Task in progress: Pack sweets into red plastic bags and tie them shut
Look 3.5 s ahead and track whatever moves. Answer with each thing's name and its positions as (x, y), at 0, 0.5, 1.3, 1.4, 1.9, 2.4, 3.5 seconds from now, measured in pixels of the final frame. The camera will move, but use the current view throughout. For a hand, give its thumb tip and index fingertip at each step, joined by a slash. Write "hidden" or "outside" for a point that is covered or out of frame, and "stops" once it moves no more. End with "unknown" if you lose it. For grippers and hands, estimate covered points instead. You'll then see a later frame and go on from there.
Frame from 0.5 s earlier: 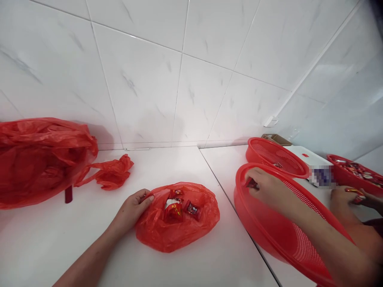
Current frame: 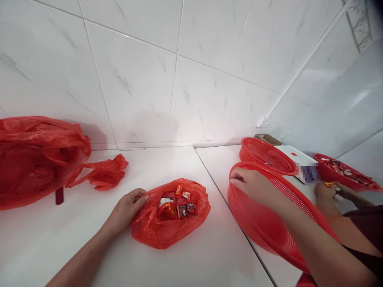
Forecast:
red plastic bag of sweets: (171, 215) (172, 215) (177, 213) (176, 210) (173, 204) (159, 222) (173, 221)
left hand: (151, 196)/(151, 202) (150, 197)/(150, 202) (145, 216)/(150, 206) (141, 204)/(144, 206) (123, 169)/(126, 168) (145, 181)/(139, 188) (162, 201)/(163, 208)

